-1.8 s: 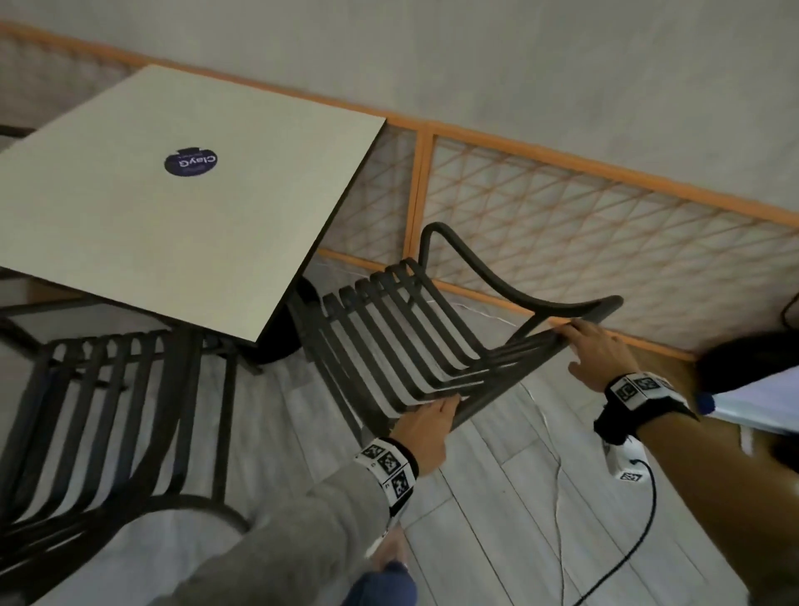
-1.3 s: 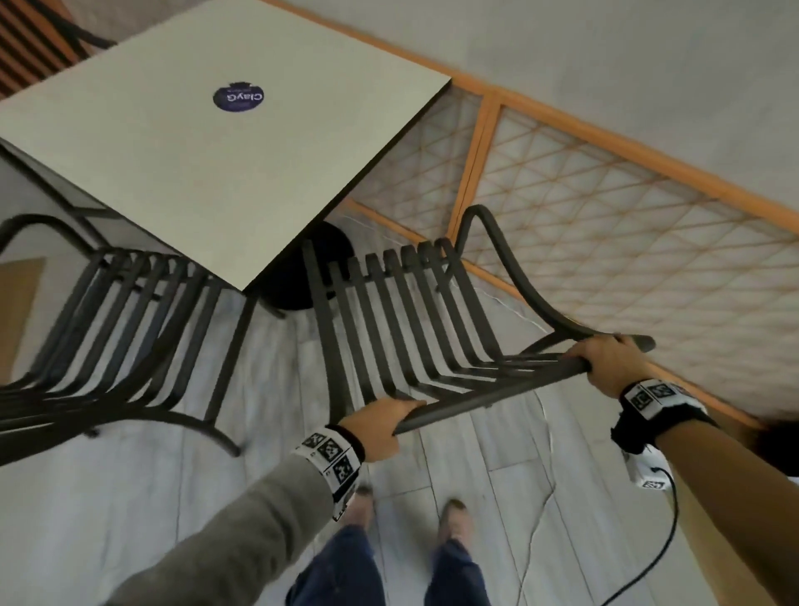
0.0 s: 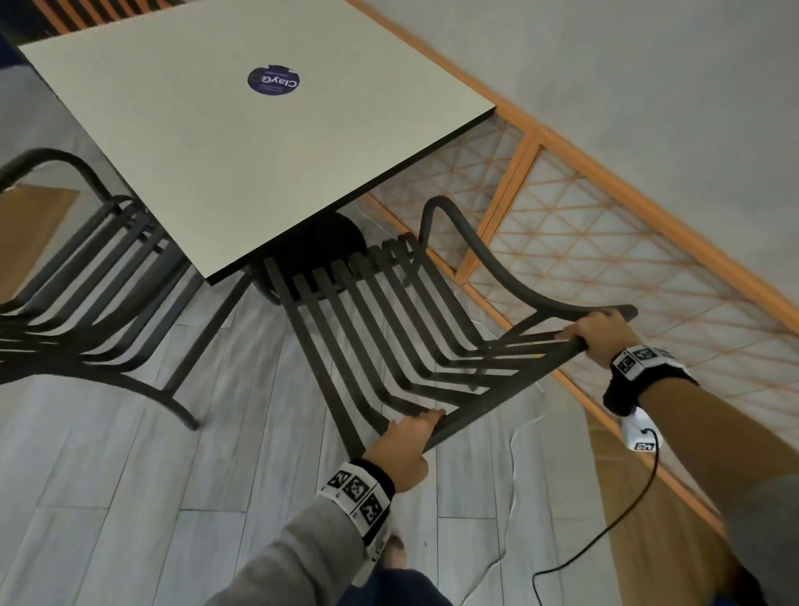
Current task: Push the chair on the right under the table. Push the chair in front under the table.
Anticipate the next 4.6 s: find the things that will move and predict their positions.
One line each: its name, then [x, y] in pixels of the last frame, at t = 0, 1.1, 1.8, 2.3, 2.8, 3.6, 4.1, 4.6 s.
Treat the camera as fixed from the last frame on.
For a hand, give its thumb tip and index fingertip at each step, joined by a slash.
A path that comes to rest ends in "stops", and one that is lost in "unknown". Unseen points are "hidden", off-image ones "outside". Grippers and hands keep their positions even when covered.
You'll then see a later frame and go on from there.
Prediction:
dark slatted armchair: [418, 350] [413, 270] [401, 263] [384, 252] [325, 272] stops
dark slatted armchair: [81, 300] [81, 300] [81, 300] [81, 300] [81, 300] [81, 300] [81, 300] [9, 293]
left hand: [418, 452]/[444, 406] [420, 329]/[440, 299] [419, 311]/[435, 287] [311, 379]/[316, 358] unknown
right hand: [580, 339]/[558, 338] [547, 229]/[532, 242] [534, 215]/[515, 223] [396, 320]/[359, 305] unknown

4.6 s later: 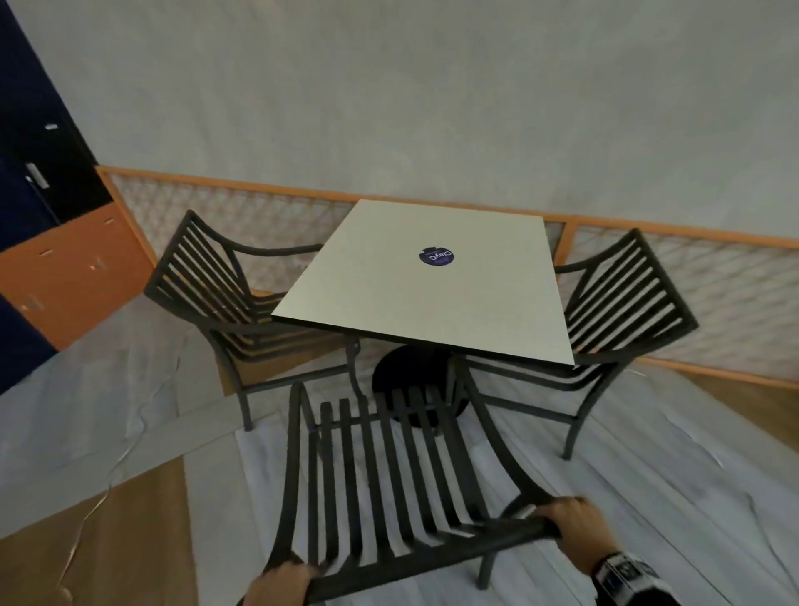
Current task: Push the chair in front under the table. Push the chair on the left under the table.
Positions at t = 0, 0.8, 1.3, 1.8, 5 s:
dark slatted armchair: [397, 500] [374, 520] [359, 554] [366, 524] [277, 348]
left hand: [345, 590]/[334, 585] [219, 600]/[254, 590] outside [198, 571]/[241, 562] unknown
right hand: [546, 524]/[535, 538] outside outside outside unknown

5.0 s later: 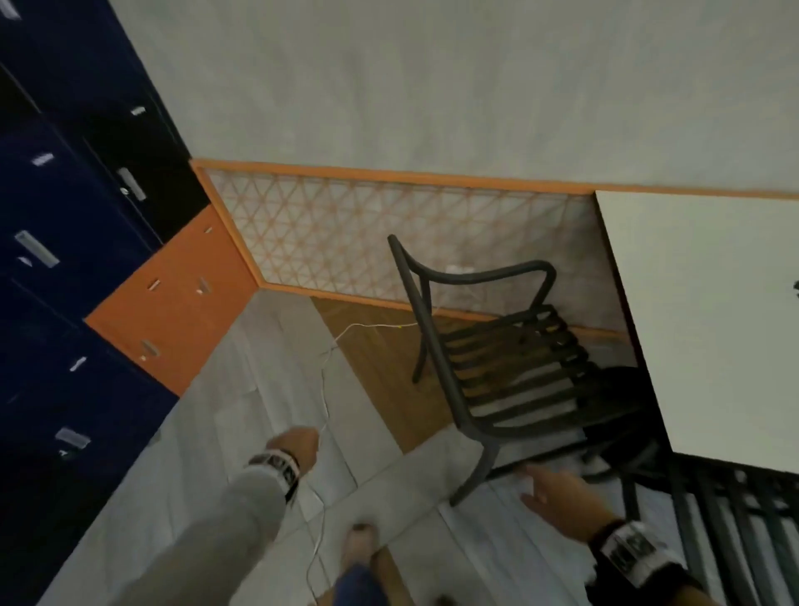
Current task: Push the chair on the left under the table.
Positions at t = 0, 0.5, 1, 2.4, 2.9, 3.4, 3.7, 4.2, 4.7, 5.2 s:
dark slatted armchair: [487, 362] [476, 348] [484, 348] [523, 314] [533, 309] [526, 319] [524, 330] [532, 322] [538, 323] [540, 320]

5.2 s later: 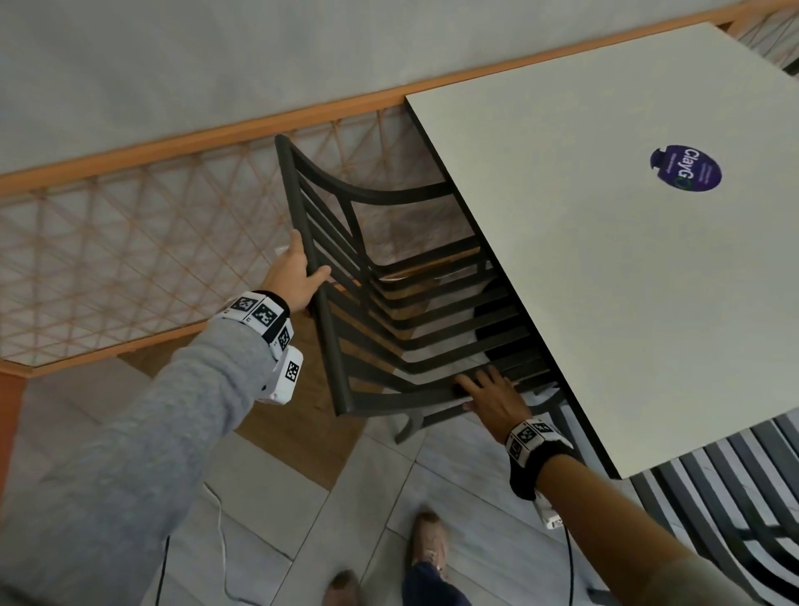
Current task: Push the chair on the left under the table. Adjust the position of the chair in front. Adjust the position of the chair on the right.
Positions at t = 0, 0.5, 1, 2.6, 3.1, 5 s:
dark slatted armchair: [730, 500] [730, 500] [730, 500] hidden outside outside
left hand: [329, 265]/[307, 229] [338, 375]/[329, 356] unknown
right hand: [464, 403]/[456, 377] [513, 509]/[512, 471] unknown

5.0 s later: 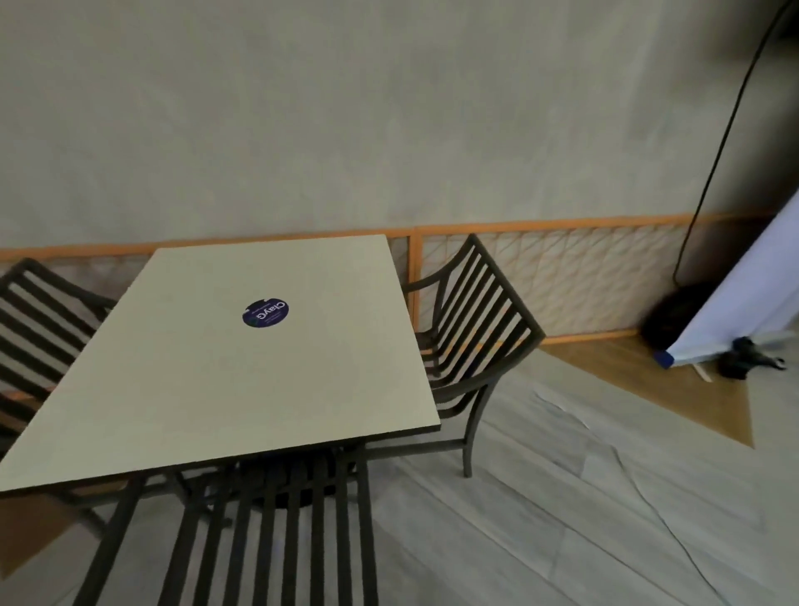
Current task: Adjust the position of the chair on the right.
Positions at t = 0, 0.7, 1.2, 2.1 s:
dark slatted armchair: [464, 344] [464, 344] [464, 344] [472, 328]

